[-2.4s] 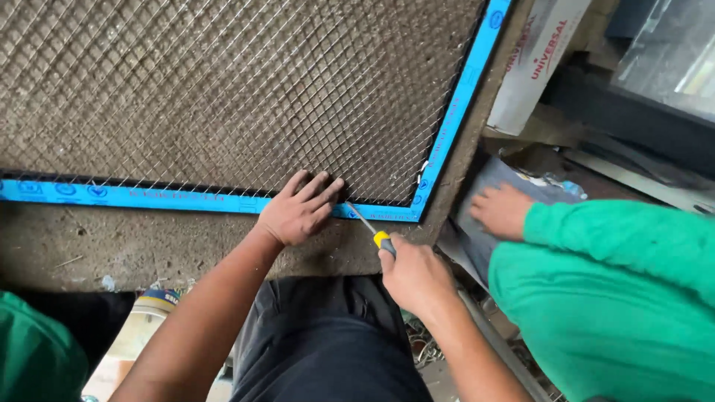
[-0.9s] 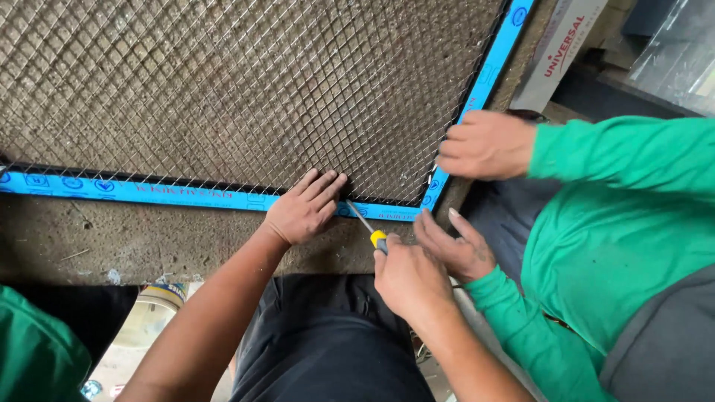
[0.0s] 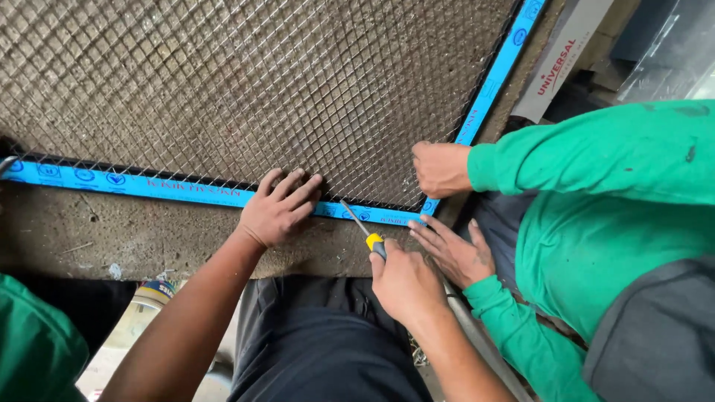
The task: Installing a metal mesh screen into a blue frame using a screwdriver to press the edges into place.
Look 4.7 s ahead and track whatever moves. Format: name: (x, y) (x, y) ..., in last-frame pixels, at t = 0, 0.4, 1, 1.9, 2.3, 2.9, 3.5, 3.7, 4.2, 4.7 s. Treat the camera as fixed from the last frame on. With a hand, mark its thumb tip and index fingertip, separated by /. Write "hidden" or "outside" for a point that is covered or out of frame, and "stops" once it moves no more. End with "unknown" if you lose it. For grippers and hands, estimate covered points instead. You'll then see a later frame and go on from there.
yellow and gray screwdriver: (373, 239) (368, 231) (368, 239) (361, 239) (366, 232) (361, 240) (409, 222) (479, 246) (347, 272) (328, 250)
left hand: (318, 214)/(312, 202) (322, 214)/(315, 201) (322, 215)/(311, 203) (322, 214)/(314, 201) (313, 212)/(311, 204) (321, 218)/(311, 203) (315, 215)/(310, 203) (296, 236)/(292, 208) (276, 232)/(286, 195) (290, 218)/(292, 194)
right hand: (374, 255)/(389, 249) (369, 242)/(386, 237) (367, 252)/(385, 248) (358, 251)/(377, 250) (360, 259)/(379, 254) (358, 260)/(379, 245) (411, 270)/(427, 240) (464, 280)/(479, 274) (350, 292)/(355, 257) (329, 269)/(333, 238)

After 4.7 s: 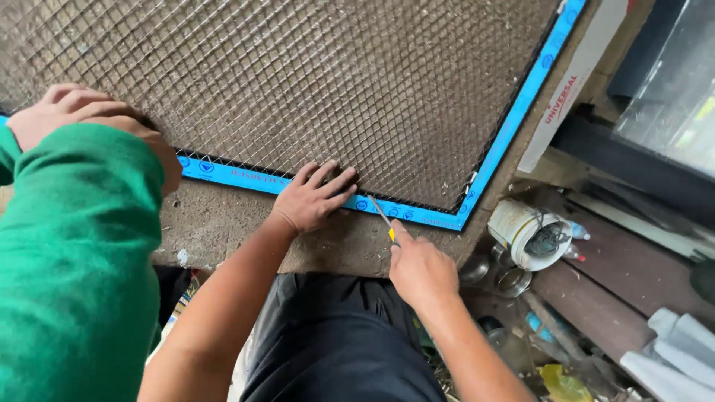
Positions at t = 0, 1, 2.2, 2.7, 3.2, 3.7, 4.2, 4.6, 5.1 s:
right hand: (396, 247)/(395, 224) (401, 242)/(395, 218) (380, 230)/(384, 222) (404, 252)/(406, 228) (406, 239)/(405, 218) (405, 240)/(403, 221) (404, 241)/(407, 219) (391, 243)/(395, 224) (391, 238)/(396, 220)

